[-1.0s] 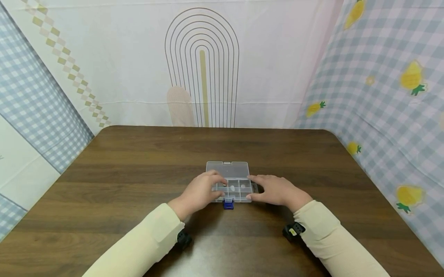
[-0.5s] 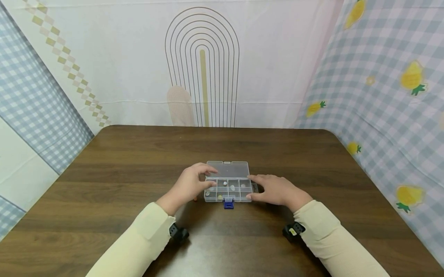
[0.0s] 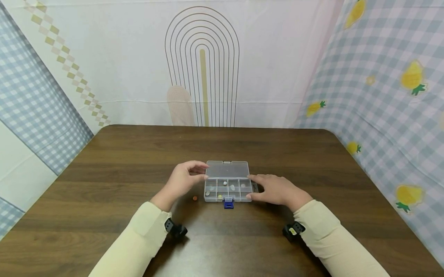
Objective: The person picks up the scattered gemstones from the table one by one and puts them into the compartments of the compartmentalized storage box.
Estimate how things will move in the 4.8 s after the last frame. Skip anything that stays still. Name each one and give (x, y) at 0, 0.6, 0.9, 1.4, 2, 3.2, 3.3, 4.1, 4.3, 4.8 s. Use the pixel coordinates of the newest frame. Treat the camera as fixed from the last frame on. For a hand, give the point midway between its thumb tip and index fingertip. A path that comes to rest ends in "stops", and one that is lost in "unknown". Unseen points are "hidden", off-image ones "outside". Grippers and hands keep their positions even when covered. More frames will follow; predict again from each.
left hand: (209, 172) (204, 169) (203, 170) (201, 173) (199, 177) (199, 179) (200, 178) (200, 176) (202, 173) (202, 171)

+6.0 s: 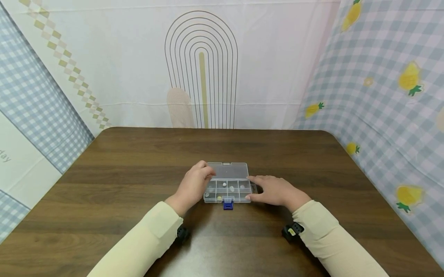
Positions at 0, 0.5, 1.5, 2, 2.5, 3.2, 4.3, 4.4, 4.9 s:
left hand: (215, 176) (224, 181) (236, 188) (237, 189) (242, 190) (237, 186) (217, 175) (214, 174) (207, 179)

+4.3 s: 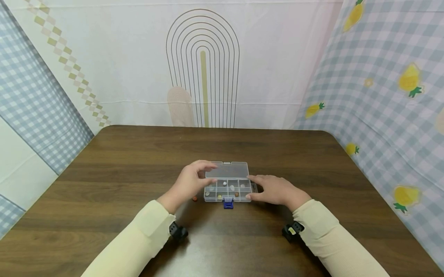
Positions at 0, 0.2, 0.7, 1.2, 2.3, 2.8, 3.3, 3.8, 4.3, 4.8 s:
red-orange gemstone: (195, 199) (195, 199) (195, 199) (195, 199) hidden hidden hidden hidden hidden (203, 176)
left hand: (218, 174) (215, 173) (208, 178) (203, 186) (200, 197) (199, 198) (200, 198) (201, 195) (204, 185) (209, 177)

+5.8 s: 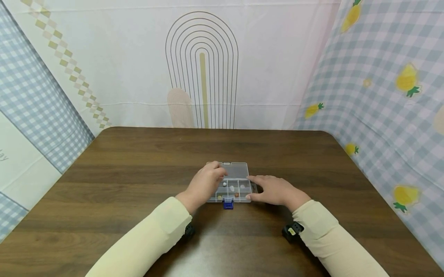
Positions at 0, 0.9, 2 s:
left hand: (227, 178) (246, 186) unknown

